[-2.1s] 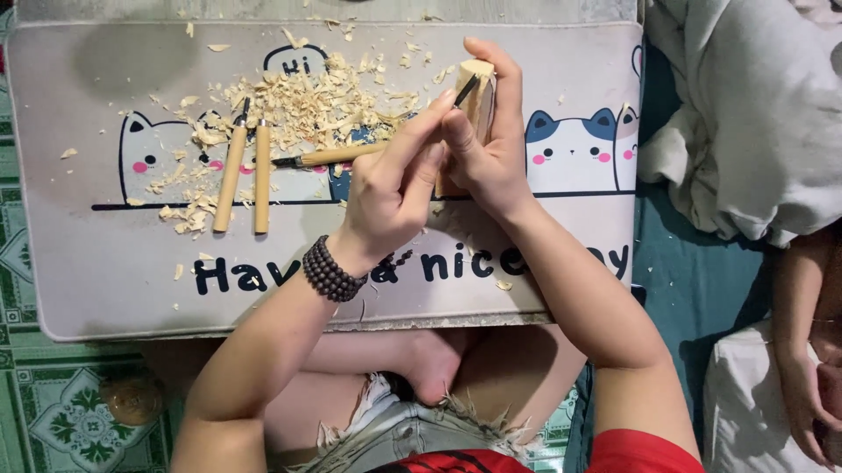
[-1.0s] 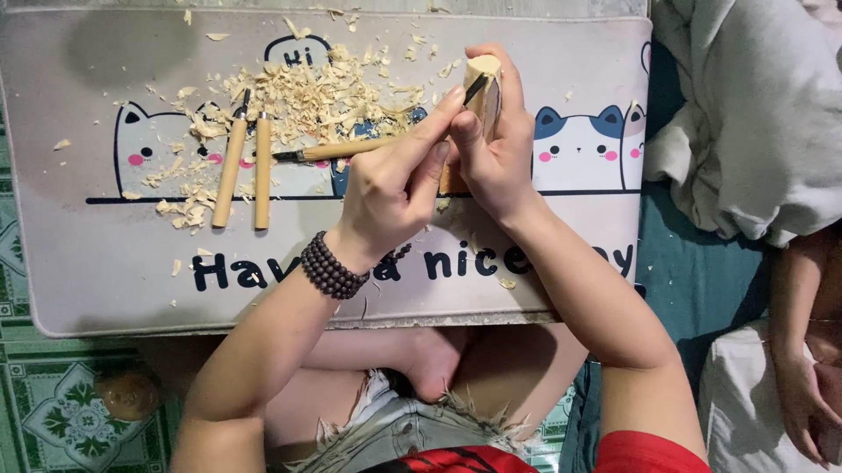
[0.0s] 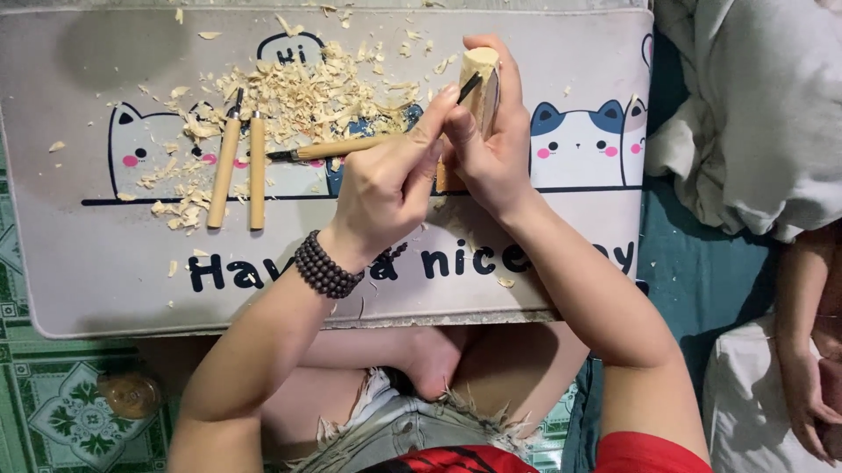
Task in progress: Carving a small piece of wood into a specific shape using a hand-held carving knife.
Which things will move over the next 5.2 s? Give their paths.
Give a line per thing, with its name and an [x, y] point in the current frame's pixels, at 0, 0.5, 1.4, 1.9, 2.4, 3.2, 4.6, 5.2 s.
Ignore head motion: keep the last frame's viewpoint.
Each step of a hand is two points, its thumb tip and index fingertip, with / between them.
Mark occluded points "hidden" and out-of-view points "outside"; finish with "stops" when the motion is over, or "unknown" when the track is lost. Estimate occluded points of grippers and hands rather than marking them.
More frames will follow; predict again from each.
wooden-handled carving knife: [445, 116] [447, 106] [451, 125] [451, 126] [455, 132] [455, 134] [451, 130] [450, 127]
left hand: [432, 147]/[451, 92] [439, 135]/[444, 78] [444, 146]/[453, 115] [442, 148]/[448, 106] [443, 155]/[453, 102] [444, 157]/[453, 105] [440, 150]/[447, 101] [442, 149]/[444, 97]
right hand: [450, 108]/[472, 41] [455, 105]/[465, 38] [497, 97]/[493, 24] [499, 96]/[497, 13] [459, 123]/[495, 20] [465, 127]/[489, 29] [466, 118]/[494, 41] [462, 115]/[493, 39]

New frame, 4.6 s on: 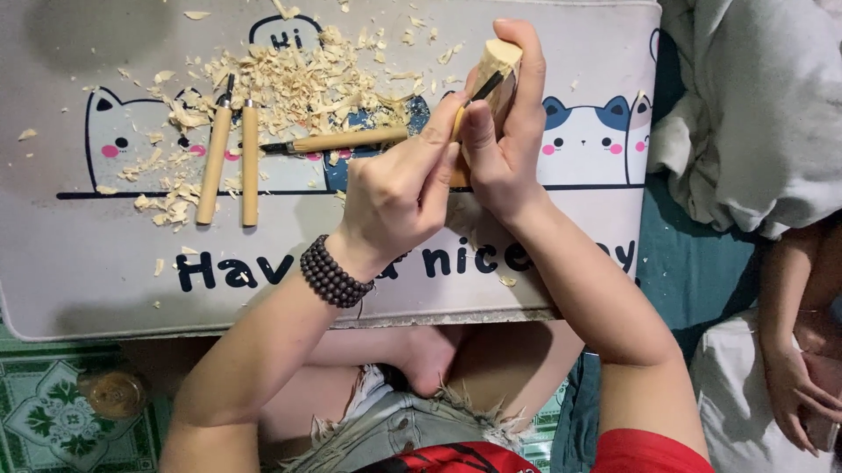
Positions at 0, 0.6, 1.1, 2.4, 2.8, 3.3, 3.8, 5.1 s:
pale wooden block: [495, 89] [494, 89] [492, 92] [486, 95] [474, 91] [488, 119] [483, 96] [492, 89]
wooden-handled carving knife: [458, 121] [457, 118] [458, 120] [455, 108] [434, 90] [434, 98] [456, 122] [454, 121]
left hand: [445, 142]/[456, 90] [447, 141]/[452, 86] [444, 144]/[453, 90] [442, 130]/[449, 78] [435, 117]/[440, 65] [443, 120]/[439, 35] [455, 150]/[462, 85] [451, 148]/[465, 106]
right hand: [476, 109]/[508, 26] [471, 105]/[505, 23] [470, 103]/[500, 30] [470, 95]/[475, 41] [464, 93]/[471, 18] [513, 75]/[448, 99] [501, 89]/[483, 40] [462, 102]/[490, 9]

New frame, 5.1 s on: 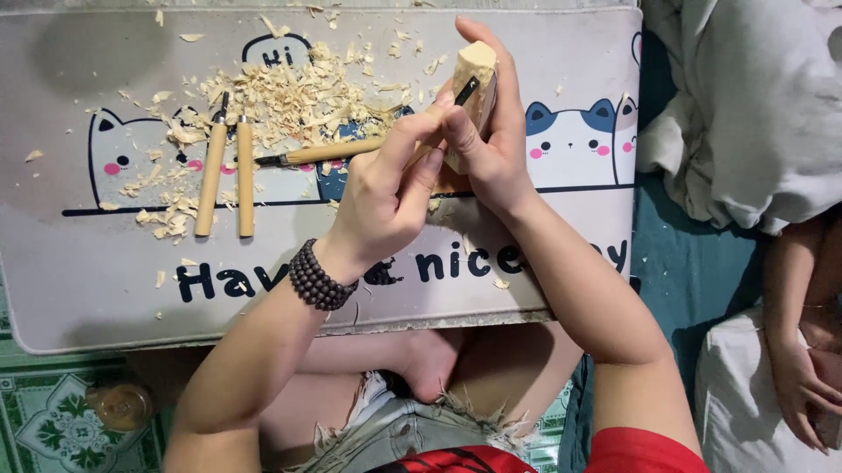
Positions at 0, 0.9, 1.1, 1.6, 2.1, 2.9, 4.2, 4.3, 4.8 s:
pale wooden block: [471, 100] [457, 104] [463, 102] [464, 104] [449, 109] [467, 104] [436, 116] stops
wooden-handled carving knife: [435, 131] [435, 138] [438, 138] [434, 138] [434, 129] [436, 139] [382, 115] [368, 109] [378, 111]
left hand: [435, 157]/[445, 117] [436, 158]/[440, 111] [435, 162]/[446, 114] [431, 163]/[446, 116] [432, 152]/[441, 106] [431, 163]/[446, 114] [406, 118]/[408, 79] [413, 119]/[406, 90] [398, 118]/[414, 95]
right hand: [442, 113]/[466, 25] [449, 134]/[435, 46] [441, 128]/[443, 39] [446, 131]/[454, 39] [448, 122]/[429, 59] [447, 128]/[459, 40] [455, 101]/[417, 60] [446, 113]/[415, 65] [462, 105]/[425, 51]

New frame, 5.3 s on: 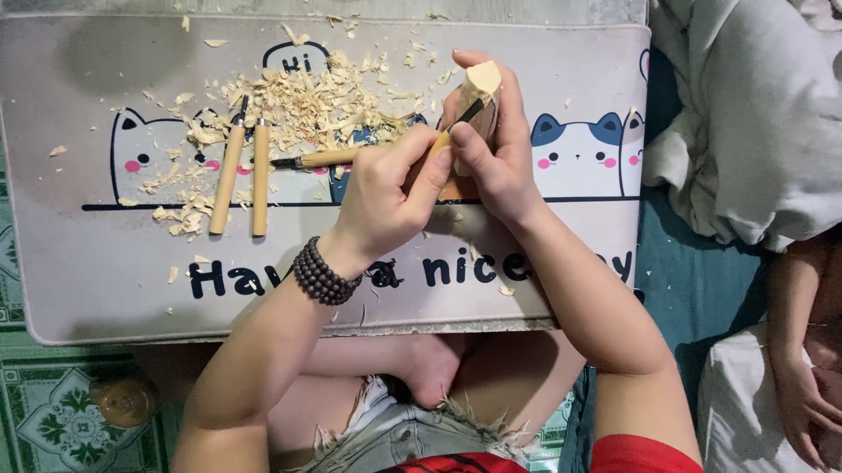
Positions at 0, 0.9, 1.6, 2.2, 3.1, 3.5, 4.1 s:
left hand: [446, 157]/[449, 158] [436, 165]/[450, 140] [437, 158]/[443, 143] [435, 157]/[443, 133] [432, 153]/[437, 144] stops
right hand: [451, 131]/[462, 55] [435, 143]/[459, 65] [438, 132]/[459, 70] [442, 131]/[460, 75] [442, 133]/[452, 84] [442, 135]/[455, 93] [440, 132]/[446, 96]

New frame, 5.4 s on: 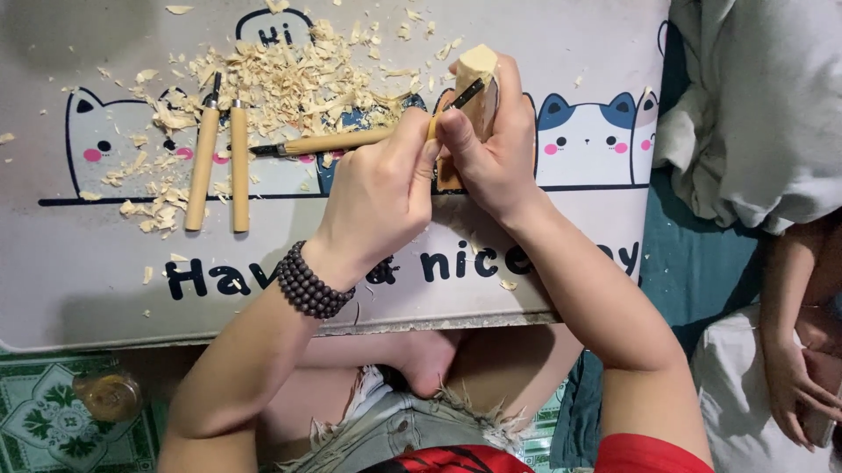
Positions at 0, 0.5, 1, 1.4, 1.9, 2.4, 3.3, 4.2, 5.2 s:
pale wooden block: [474, 97] [477, 94] [468, 100] [473, 99] [471, 100] [470, 96] [453, 107] [472, 108] [497, 97]
wooden-handled carving knife: [435, 124] [436, 120] [434, 118] [434, 123] [435, 119] [433, 116] [389, 101] [395, 103] [445, 125]
left hand: [429, 142]/[428, 138] [431, 141]/[430, 139] [425, 141]/[425, 129] [427, 141]/[423, 136] [424, 139]/[424, 130] [427, 137]/[425, 129] [422, 110]/[425, 104] [417, 116]/[423, 105] [437, 142]/[449, 126]
right hand: [441, 117]/[455, 67] [441, 117]/[455, 62] [442, 117]/[450, 86] [439, 117]/[452, 71] [443, 119]/[450, 79] [444, 115]/[450, 78] [479, 100]/[439, 67] [509, 95]/[452, 46] [438, 123]/[474, 47]

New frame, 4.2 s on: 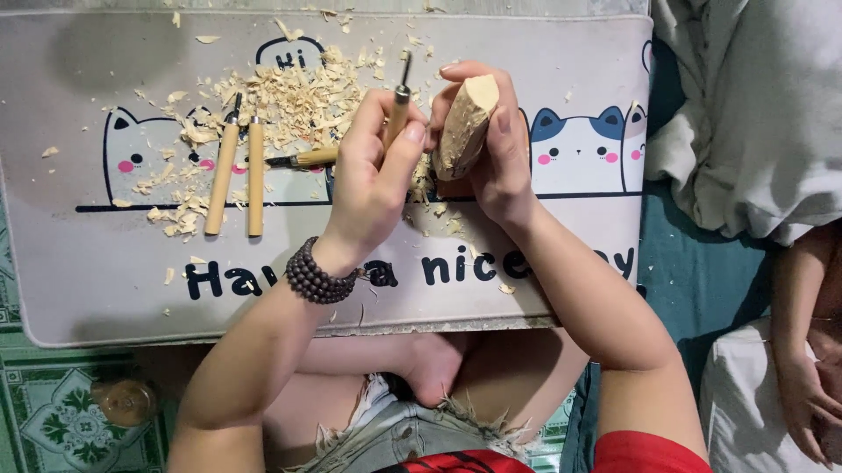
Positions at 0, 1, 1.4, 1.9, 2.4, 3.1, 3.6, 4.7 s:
pale wooden block: [464, 125] [487, 115] [487, 113] [485, 112] [469, 106] [477, 97] stops
wooden-handled carving knife: [396, 122] [441, 140] [444, 139] [442, 139] [432, 130] [437, 132] stops
left hand: [416, 133]/[421, 124] [435, 156]/[445, 141] [437, 154]/[445, 134] [434, 154]/[439, 137] [434, 145]/[443, 146] [437, 149]/[441, 143] [440, 154]/[441, 152] [444, 164]/[457, 143]
right hand: [496, 112]/[446, 71] [435, 139]/[466, 72] [447, 128]/[466, 76] [445, 126]/[460, 97] [481, 108]/[474, 51] [448, 111]/[465, 71] [442, 118]/[473, 48] [454, 111]/[469, 67]

